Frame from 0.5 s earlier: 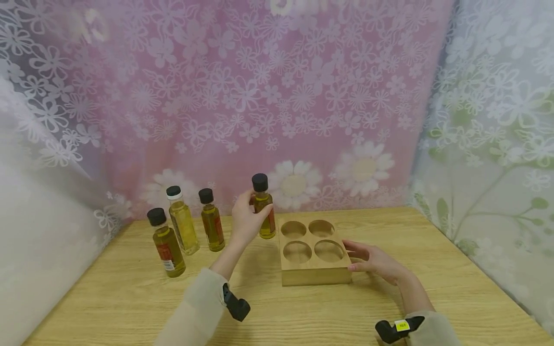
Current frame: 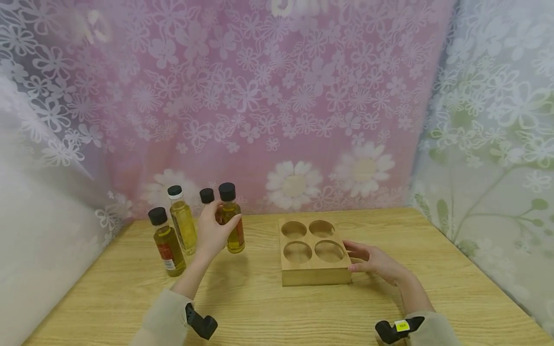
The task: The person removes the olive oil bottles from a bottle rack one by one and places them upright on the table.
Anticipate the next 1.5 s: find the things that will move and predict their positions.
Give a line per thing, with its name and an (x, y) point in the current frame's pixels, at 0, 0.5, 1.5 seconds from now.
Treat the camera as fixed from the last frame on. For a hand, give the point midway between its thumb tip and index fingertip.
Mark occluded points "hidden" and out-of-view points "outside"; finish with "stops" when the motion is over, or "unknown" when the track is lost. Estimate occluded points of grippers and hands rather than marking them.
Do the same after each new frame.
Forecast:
olive oil bottle with black cap: (231, 220) (211, 232) (199, 242)
left hand: (241, 208) (220, 221) (206, 231)

